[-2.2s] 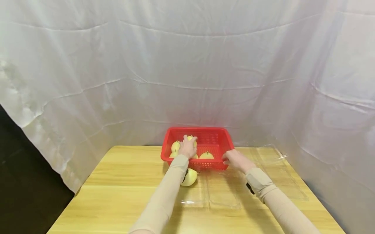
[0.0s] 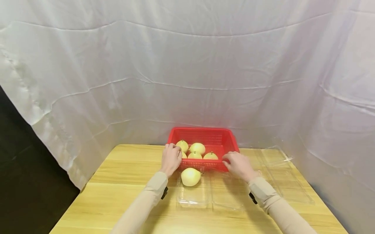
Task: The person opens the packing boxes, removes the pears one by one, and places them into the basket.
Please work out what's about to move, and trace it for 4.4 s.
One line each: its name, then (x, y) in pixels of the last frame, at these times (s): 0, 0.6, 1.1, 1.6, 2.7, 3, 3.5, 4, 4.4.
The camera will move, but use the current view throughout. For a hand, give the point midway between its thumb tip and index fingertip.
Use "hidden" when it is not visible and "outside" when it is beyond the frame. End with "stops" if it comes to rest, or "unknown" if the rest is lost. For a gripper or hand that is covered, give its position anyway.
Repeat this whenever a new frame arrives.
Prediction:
pale yellow pear: (191, 177) (191, 177) (191, 177) (190, 177) (190, 181) (190, 181) (195, 176) (201, 166) (207, 154)
left hand: (182, 151) (172, 151) (169, 153) stops
right hand: (223, 162) (211, 169) (204, 174) (195, 175) (189, 182) (189, 181) (194, 177) (200, 166) (207, 154)

